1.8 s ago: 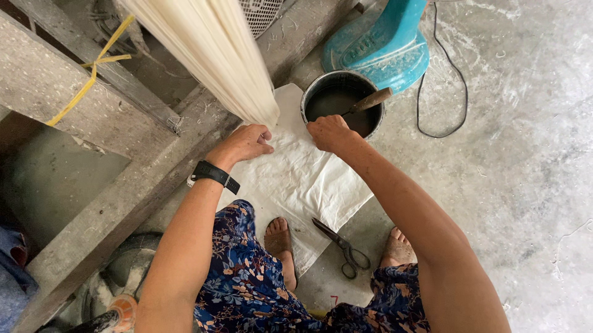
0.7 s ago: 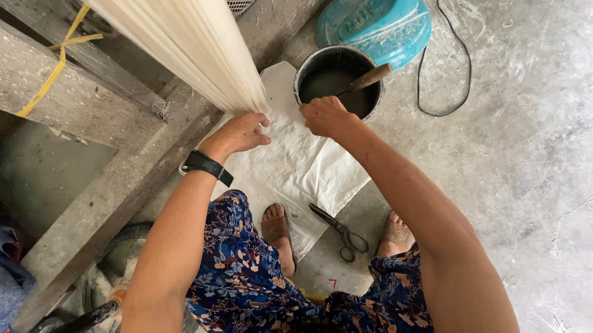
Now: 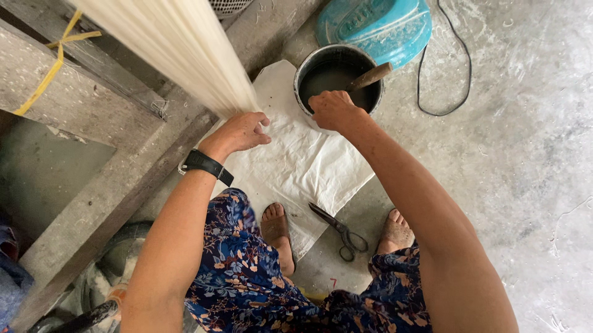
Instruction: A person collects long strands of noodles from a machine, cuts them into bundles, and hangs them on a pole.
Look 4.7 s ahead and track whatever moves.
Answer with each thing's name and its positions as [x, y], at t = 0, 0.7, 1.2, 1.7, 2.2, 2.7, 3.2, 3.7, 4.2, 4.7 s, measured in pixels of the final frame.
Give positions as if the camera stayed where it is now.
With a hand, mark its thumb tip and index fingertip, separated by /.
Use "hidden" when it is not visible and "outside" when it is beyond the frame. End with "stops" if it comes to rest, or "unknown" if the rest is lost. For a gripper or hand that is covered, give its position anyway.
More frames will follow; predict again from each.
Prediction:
bundle of long white noodles: [185, 51] [185, 51] [175, 17] [182, 35] [193, 51] [184, 50] [198, 53] [202, 59] [218, 64] [226, 72]
left hand: [271, 146]/[269, 131] [169, 94]/[182, 91] [84, 3]/outside [118, 35]/[217, 3] [254, 69]/[234, 31] [225, 58]/[225, 41] [240, 63]/[245, 55] [244, 65]/[245, 46] [255, 69]/[259, 59] [260, 72]/[258, 58]
right hand: [311, 121]/[316, 113] [324, 118]/[327, 108] [338, 114]/[339, 108] [346, 112]/[349, 107] [344, 115]/[349, 105] [348, 115]/[350, 110] [347, 118]/[349, 111] [344, 120]/[346, 114] [338, 126]/[342, 118] [339, 126]/[342, 120]

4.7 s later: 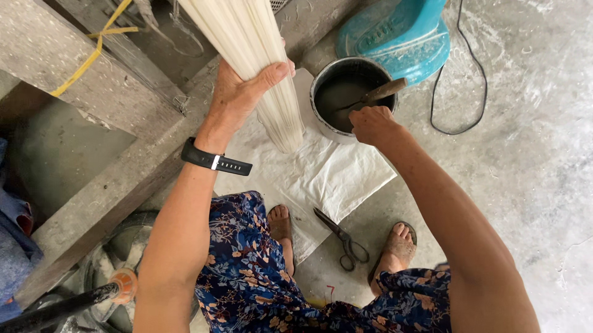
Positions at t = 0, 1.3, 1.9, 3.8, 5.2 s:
bundle of long white noodles: [257, 65] [266, 80] [267, 81] [280, 95] [257, 72]
left hand: [287, 68]/[286, 56] [289, 75]/[285, 62] [289, 76]/[282, 69] [298, 97]/[287, 63] [279, 48]/[274, 56]
right hand: [353, 132]/[357, 127] [354, 147]/[356, 145] [352, 149]/[356, 146] [357, 163]/[365, 157] [355, 253]/[360, 252]

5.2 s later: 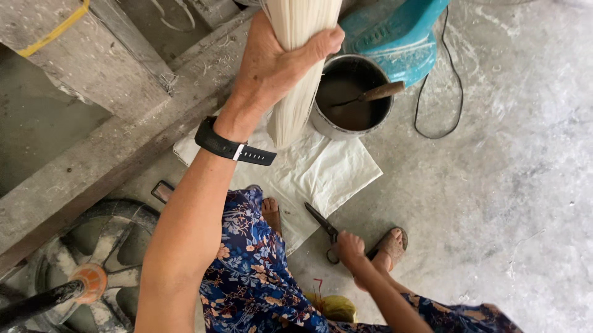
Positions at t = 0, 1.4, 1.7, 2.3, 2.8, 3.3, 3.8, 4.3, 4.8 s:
large black metal scissors: [330, 231] [368, 112] [358, 123] [367, 118] [469, 30] [517, 23] [512, 30] [410, 64] [354, 47]
bundle of long white noodles: [298, 60] [296, 25] [302, 27] [298, 35] [303, 43] [307, 35] [314, 37] outside [312, 8]
left hand: [342, 39]/[328, 47] [336, 42]/[322, 29] [340, 45]/[328, 35] [335, 47]/[331, 60] [340, 43]/[335, 37] [342, 44]/[341, 36] [353, 45]/[346, 50] [334, 74]/[332, 57] [334, 85]/[327, 62]
right hand: [338, 248]/[342, 247] [367, 134]/[387, 128] [348, 138]/[359, 129] [374, 130]/[391, 134] [472, 65]/[443, 76] [501, 44]/[478, 30] [488, 51]/[478, 44] [415, 131]/[426, 70] [365, 120]/[394, 28]

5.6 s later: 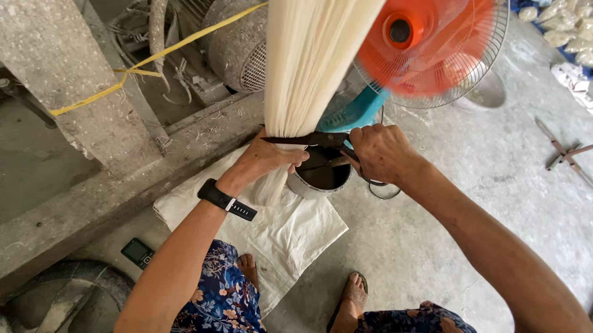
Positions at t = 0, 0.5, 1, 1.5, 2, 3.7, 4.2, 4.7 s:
large black metal scissors: [329, 142] [342, 169] [332, 277] [309, 276] stops
bundle of long white noodles: [292, 116] [279, 170] [311, 182] [387, 241] outside hidden hidden hidden
left hand: [306, 164]/[302, 153] [311, 182]/[306, 174] [349, 200]/[343, 194] [465, 302]/[464, 293] [471, 324]/[493, 324] outside outside outside
right hand: [348, 162]/[363, 150] [343, 190]/[365, 181] [383, 314]/[373, 280] [389, 274]/[393, 256] outside unknown

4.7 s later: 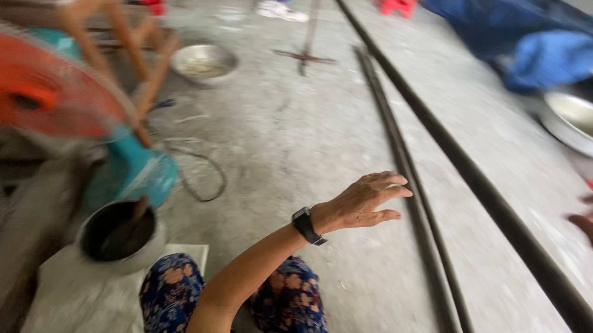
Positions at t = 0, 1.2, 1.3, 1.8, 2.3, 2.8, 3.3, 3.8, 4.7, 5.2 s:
left hand: [402, 222]/[411, 200] outside outside outside [2, 270]/outside outside outside outside [2, 291]/outside [5, 291]/outside

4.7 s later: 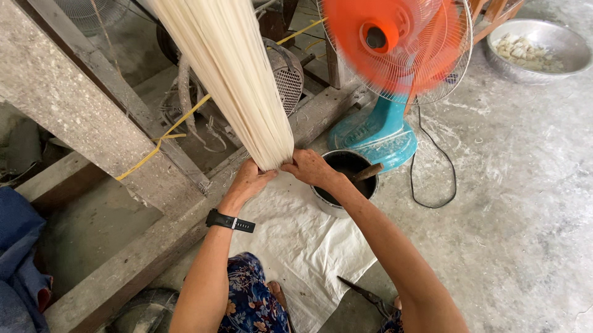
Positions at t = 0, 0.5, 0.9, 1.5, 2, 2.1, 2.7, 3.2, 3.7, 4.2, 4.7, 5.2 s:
bundle of long white noodles: [232, 83] [230, 86] [230, 89] [237, 95] [235, 95] [236, 96] [237, 99] [232, 101] [234, 104] [238, 106] [242, 109] [243, 113]
left hand: [277, 174]/[276, 159] [279, 176]/[276, 161] [279, 178]/[277, 162] [280, 179]/[277, 168] [281, 179]/[278, 167] [281, 180]/[277, 165] [283, 179]/[279, 165] [281, 183]/[279, 165] [283, 184]/[280, 167] [282, 184]/[280, 168] [284, 186]/[280, 181] [284, 186]/[281, 177]
right hand: [278, 170]/[291, 167] [279, 170]/[293, 169] [279, 171]/[292, 169] [281, 172]/[294, 172] [281, 172]/[295, 171] [280, 172]/[295, 171] [282, 173]/[296, 173] [281, 175]/[295, 174] [282, 177]/[298, 176] stops

